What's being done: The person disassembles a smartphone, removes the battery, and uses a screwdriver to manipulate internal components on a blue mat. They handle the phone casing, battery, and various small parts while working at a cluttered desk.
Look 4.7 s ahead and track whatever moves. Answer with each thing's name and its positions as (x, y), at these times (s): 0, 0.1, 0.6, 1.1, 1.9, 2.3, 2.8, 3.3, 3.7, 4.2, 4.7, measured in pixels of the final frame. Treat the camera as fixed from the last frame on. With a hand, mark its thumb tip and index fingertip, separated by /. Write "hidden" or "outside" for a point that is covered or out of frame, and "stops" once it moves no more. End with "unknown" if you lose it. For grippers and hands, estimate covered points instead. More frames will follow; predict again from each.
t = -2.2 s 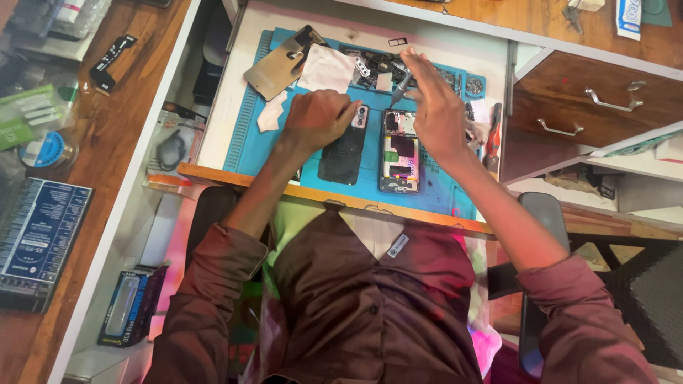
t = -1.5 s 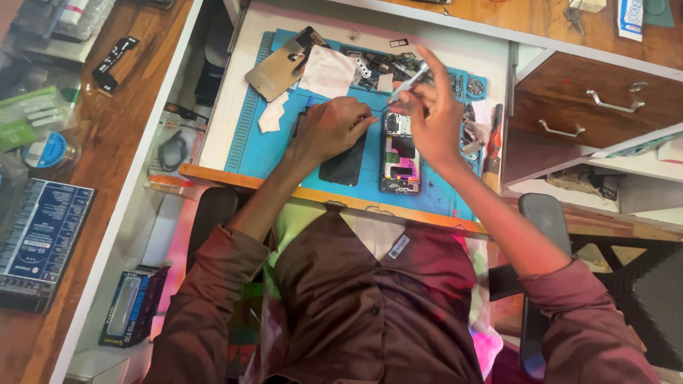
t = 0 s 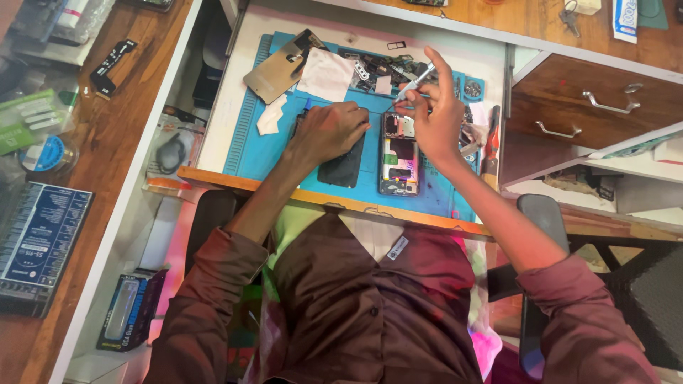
silver precision screwdriver: (413, 84) (411, 84) (412, 89) (403, 91) (401, 91) (410, 89) (411, 92) (410, 93) (410, 91) (429, 110) (418, 171)
left hand: (369, 128)/(363, 120) (373, 129)/(365, 118) (369, 136)/(352, 129) (363, 147)/(339, 139) (368, 127)/(362, 117) (371, 129)/(362, 120) (369, 131)/(357, 127) (369, 131)/(358, 126) (369, 131)/(361, 124) (364, 136)/(350, 133) (354, 157)/(327, 152)
right hand: (411, 91)/(429, 48) (406, 94)/(424, 50) (406, 98)/(423, 56) (395, 103)/(398, 66) (422, 103)/(405, 60) (402, 96)/(424, 56) (407, 99)/(423, 60) (407, 98)/(423, 59) (405, 98)/(422, 59) (418, 114)/(418, 88) (397, 204)/(397, 160)

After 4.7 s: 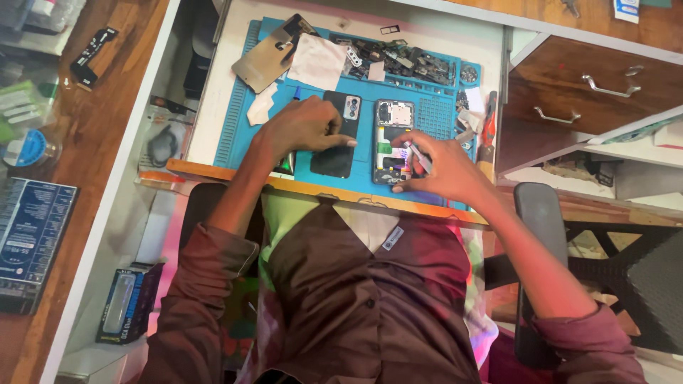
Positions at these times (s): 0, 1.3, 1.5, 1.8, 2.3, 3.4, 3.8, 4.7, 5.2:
silver precision screwdriver: (417, 158) (436, 126) (436, 124) (436, 125) (423, 139) (426, 136) (425, 133) (431, 135) (424, 140)
opened smartphone with exposed internals: (393, 142) (391, 126) stops
left hand: (351, 143)/(323, 138) (393, 174)/(401, 146) (393, 175)/(400, 146) (393, 174)/(402, 150) (394, 172)/(400, 150) (398, 173)/(396, 153) (398, 168)/(398, 152) (361, 156)/(359, 143) (352, 143)/(334, 133)
right hand: (396, 192)/(396, 146) (425, 126)/(445, 97) (423, 127)/(443, 95) (422, 127)/(442, 93) (413, 147)/(418, 125) (452, 143)/(427, 107) (442, 139)/(430, 99) (433, 142)/(438, 102) (441, 151)/(419, 119)

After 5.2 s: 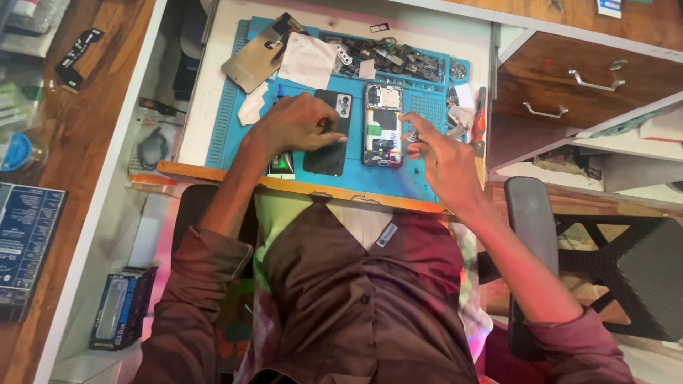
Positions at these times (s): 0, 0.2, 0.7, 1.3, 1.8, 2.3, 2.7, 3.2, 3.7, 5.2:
silver precision screwdriver: (411, 137) (402, 144) (404, 137) (414, 145) (413, 145) (413, 146) (414, 145) (414, 144) (412, 140) (398, 144)
left hand: (341, 142)/(323, 133) (340, 138)/(320, 130) (373, 145)/(361, 136) (393, 167)/(391, 157) (389, 166)/(391, 155) (390, 168)/(391, 157) (389, 168)/(389, 157) (390, 169)/(391, 158) (390, 168)/(386, 158) (336, 145)/(315, 139)
right hand: (429, 147)/(406, 116) (424, 151)/(399, 125) (425, 153)/(406, 131) (427, 150)/(412, 120) (431, 151)/(419, 116) (434, 150)/(416, 117) (433, 151)/(418, 119) (431, 152)/(417, 118) (418, 149)/(413, 113) (402, 152)/(397, 129)

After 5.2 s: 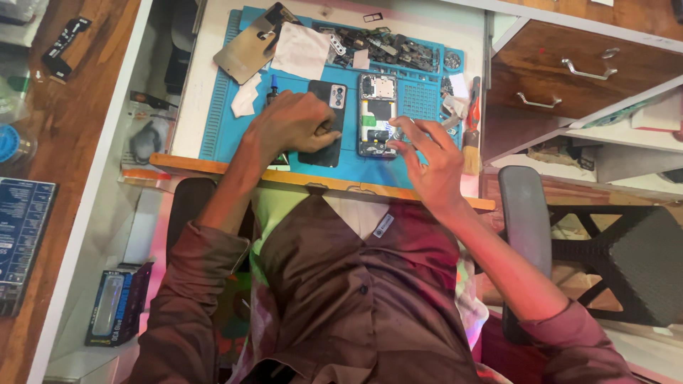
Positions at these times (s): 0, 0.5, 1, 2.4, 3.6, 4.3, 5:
left hand: (333, 137)/(312, 131) (353, 139)/(338, 134) (358, 146)/(359, 131) (374, 156)/(371, 144) (337, 132)/(322, 126) (344, 137)/(331, 129) (331, 131)/(319, 124)
right hand: (399, 144)/(395, 120) (403, 143)/(395, 112) (424, 144)/(403, 107) (410, 136)/(418, 95) (382, 143)/(389, 111) (408, 142)/(387, 109) (409, 149)/(387, 112)

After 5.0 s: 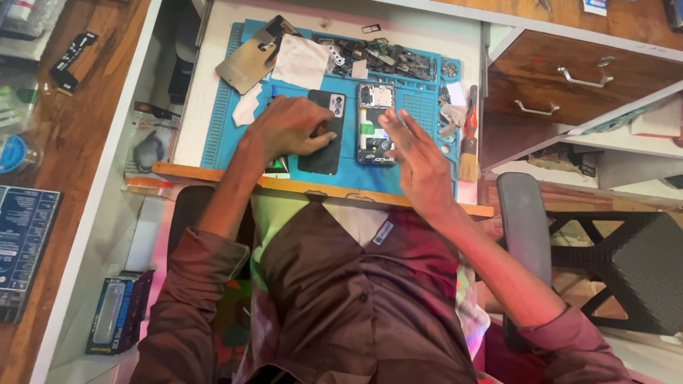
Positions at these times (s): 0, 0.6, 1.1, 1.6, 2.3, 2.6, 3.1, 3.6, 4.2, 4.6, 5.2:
silver precision screwdriver: (390, 142) (387, 143) (408, 132) (401, 132) (385, 138) (385, 137) (391, 134) (395, 132) (401, 130) (400, 135) (398, 137)
left hand: (330, 137)/(318, 130) (369, 166)/(369, 148) (364, 153)/(361, 141) (338, 138)/(318, 134) (359, 152)/(355, 136) (363, 159)/(365, 138) (370, 163)/(366, 147) (363, 153)/(362, 140) (374, 155)/(372, 146) (340, 139)/(329, 134) (331, 145)/(312, 141)
right hand: (406, 154)/(385, 118) (388, 152)/(390, 113) (399, 140)/(423, 99) (396, 141)/(413, 99) (405, 142)/(391, 106) (401, 139)/(393, 103) (389, 140)/(402, 98) (393, 139)/(409, 96) (398, 136)/(419, 95) (400, 142)/(407, 102) (398, 142)/(402, 104)

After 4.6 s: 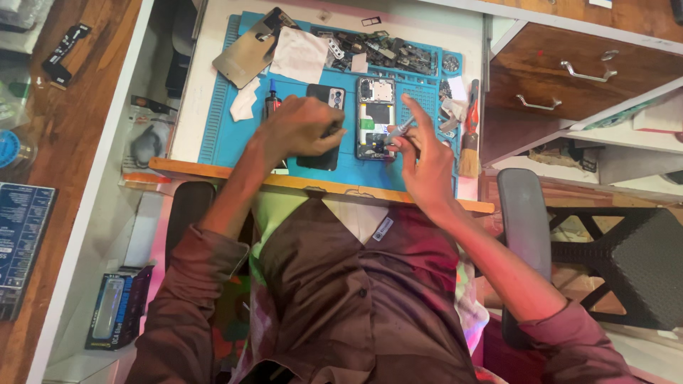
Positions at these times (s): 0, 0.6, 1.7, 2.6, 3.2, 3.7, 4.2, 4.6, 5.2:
silver precision screwdriver: (401, 130) (399, 133) (392, 135) (409, 123) (387, 129) (379, 130) (370, 134) (367, 138) (363, 140)
left hand: (341, 135)/(330, 130) (332, 141)/(312, 137) (365, 165)/(371, 138) (371, 144)/(364, 134) (336, 140)/(313, 134) (341, 150)/(338, 134) (349, 163)/(353, 142) (350, 161)/(356, 142) (349, 160)/(358, 139)
right hand: (402, 138)/(408, 96) (400, 138)/(403, 99) (413, 146)/(393, 108) (407, 128)/(427, 90) (385, 134)/(394, 94) (374, 139)/(376, 106) (384, 145)/(366, 114) (385, 143)/(364, 114) (393, 143)/(359, 118)

